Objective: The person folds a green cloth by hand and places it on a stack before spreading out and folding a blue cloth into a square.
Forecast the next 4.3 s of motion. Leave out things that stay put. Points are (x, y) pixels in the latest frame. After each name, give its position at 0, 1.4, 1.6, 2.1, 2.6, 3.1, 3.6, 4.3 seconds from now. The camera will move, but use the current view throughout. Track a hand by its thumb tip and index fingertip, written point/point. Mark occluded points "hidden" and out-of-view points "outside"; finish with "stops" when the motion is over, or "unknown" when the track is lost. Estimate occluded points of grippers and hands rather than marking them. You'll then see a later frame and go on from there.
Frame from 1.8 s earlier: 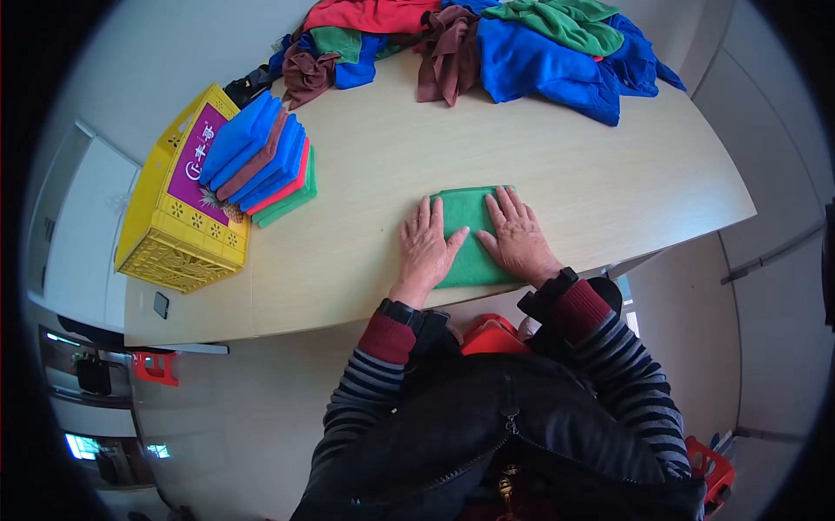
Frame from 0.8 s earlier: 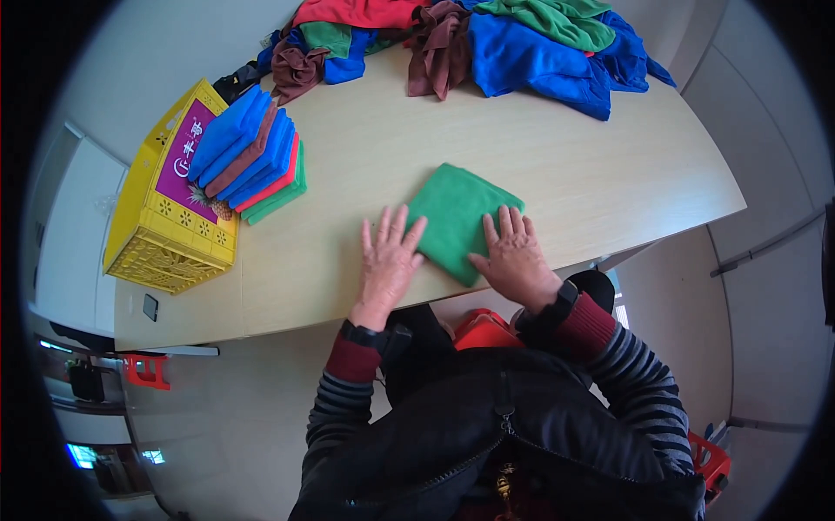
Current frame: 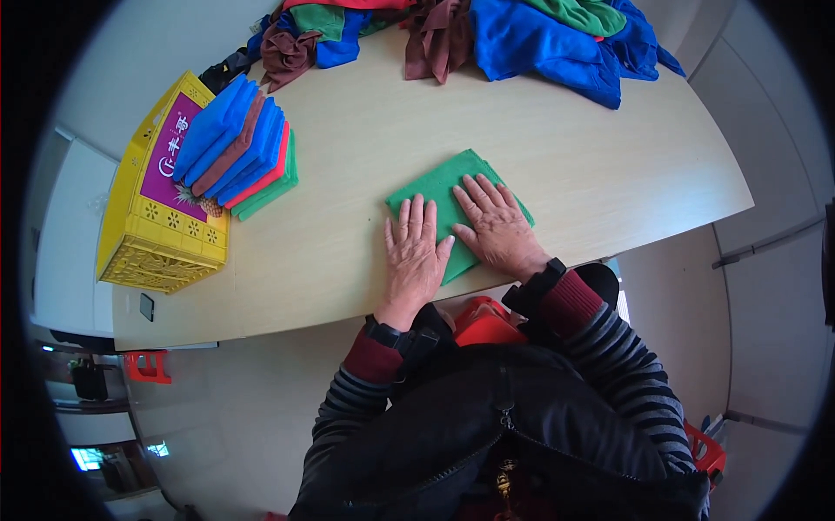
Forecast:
left hand: (450, 241)/(428, 204) (428, 220)/(402, 185) (429, 231)/(405, 199) (430, 262)/(407, 233) (469, 227)/(450, 189) (471, 226)/(451, 189) unknown

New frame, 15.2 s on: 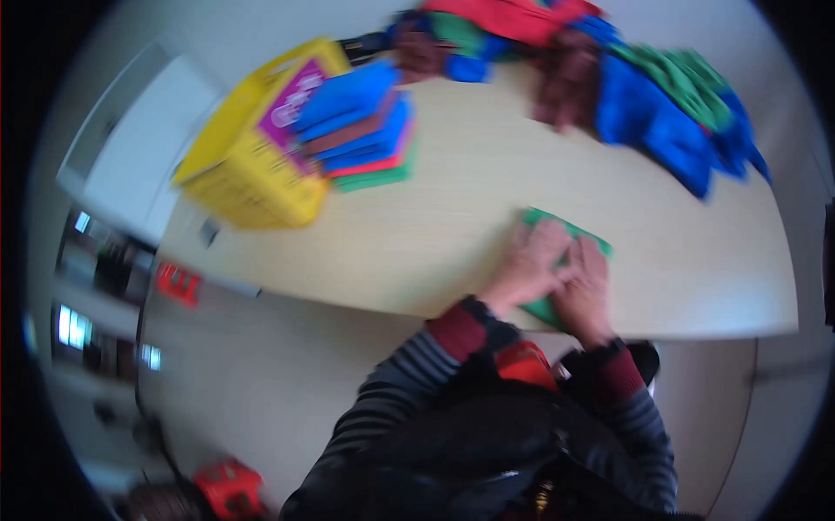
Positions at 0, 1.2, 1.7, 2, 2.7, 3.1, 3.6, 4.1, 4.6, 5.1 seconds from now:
green folded cloth: (558, 267) (558, 267) (557, 267) (555, 267) (553, 266) (549, 266) (535, 278) (484, 302) (337, 116) (339, 82)
left hand: (572, 270)/(563, 235) (572, 270)/(557, 230) (548, 276)/(539, 237) (547, 278)/(535, 235) (546, 297)/(539, 249) (543, 314)/(546, 266) (490, 321)/(496, 292) (463, 320)/(473, 314) (287, 107)/(303, 98) (311, 79)/(330, 82)
right hand: (557, 273)/(572, 242) (563, 274)/(577, 239) (544, 286)/(566, 251) (546, 279)/(565, 245) (545, 264)/(559, 230) (550, 262)/(565, 228) (540, 271)/(558, 239) (506, 301)/(522, 264) (581, 293)/(587, 265) (578, 297)/(588, 269)

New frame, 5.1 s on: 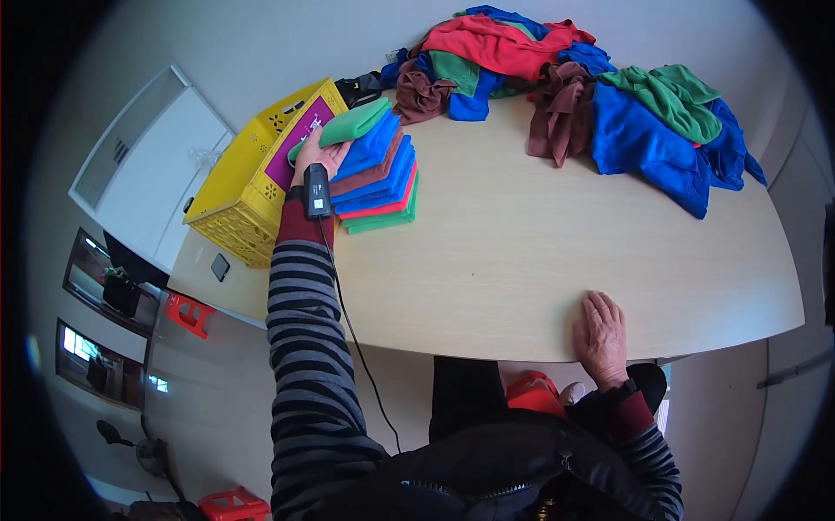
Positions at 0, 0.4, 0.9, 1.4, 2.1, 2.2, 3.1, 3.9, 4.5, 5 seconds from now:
blue cloth: (642, 142) (642, 142) (642, 142) (642, 142) (637, 137) (640, 132) (535, 279) (486, 268) (498, 252) (525, 265)
left hand: (318, 123)/(336, 126) (354, 149)/(363, 161) (460, 316)/(461, 325) (452, 321)/(449, 325) (456, 325)/(454, 326) (454, 326)/(451, 328) (474, 313)/(469, 313) (376, 255)/(385, 252) (339, 226)/(335, 217) (324, 220)/(319, 205)
right hand: (579, 327)/(588, 299) (586, 319)/(588, 299) (781, 262)/(777, 254) (704, 152)/(701, 153) (649, 127)/(650, 137) (670, 96)/(672, 106) (494, 311)/(492, 313) (564, 260)/(562, 253) (656, 190)/(652, 188) (709, 193)/(705, 186)

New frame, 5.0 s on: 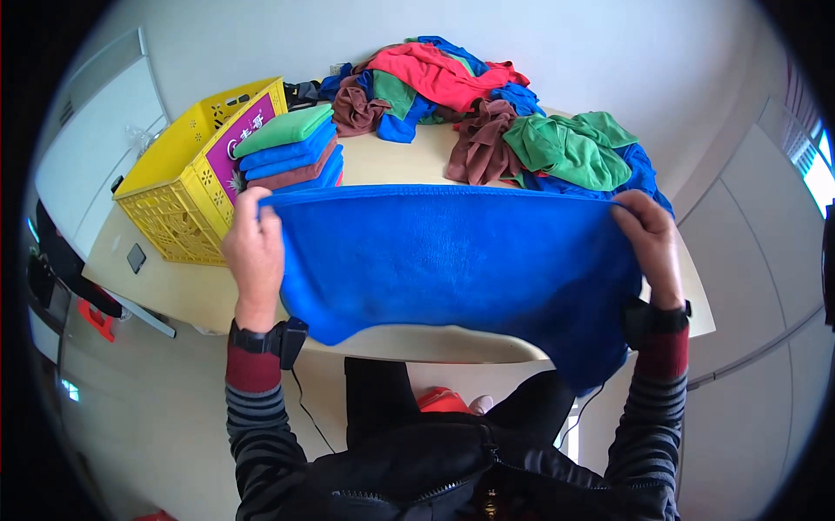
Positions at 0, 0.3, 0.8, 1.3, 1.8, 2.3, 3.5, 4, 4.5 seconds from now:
blue cloth: (450, 260) (448, 307) (441, 307) (445, 310) (431, 308) (424, 312) (438, 321) stops
left hand: (267, 207)/(265, 191) (340, 239)/(338, 235) (335, 262)/(327, 255) (324, 263)/(325, 261) (327, 264)/(319, 246) (311, 278)/(320, 260) (434, 290)/(431, 286) (439, 299)/(433, 295) (439, 306)/(429, 304)
right hand: (612, 211)/(610, 206) (545, 238)/(547, 237) (556, 272)/(558, 269) (574, 284)/(573, 288) (578, 276)/(576, 279) (579, 272)/(572, 268) (456, 295)/(448, 282) (445, 293)/(445, 289) (441, 304)/(443, 294)

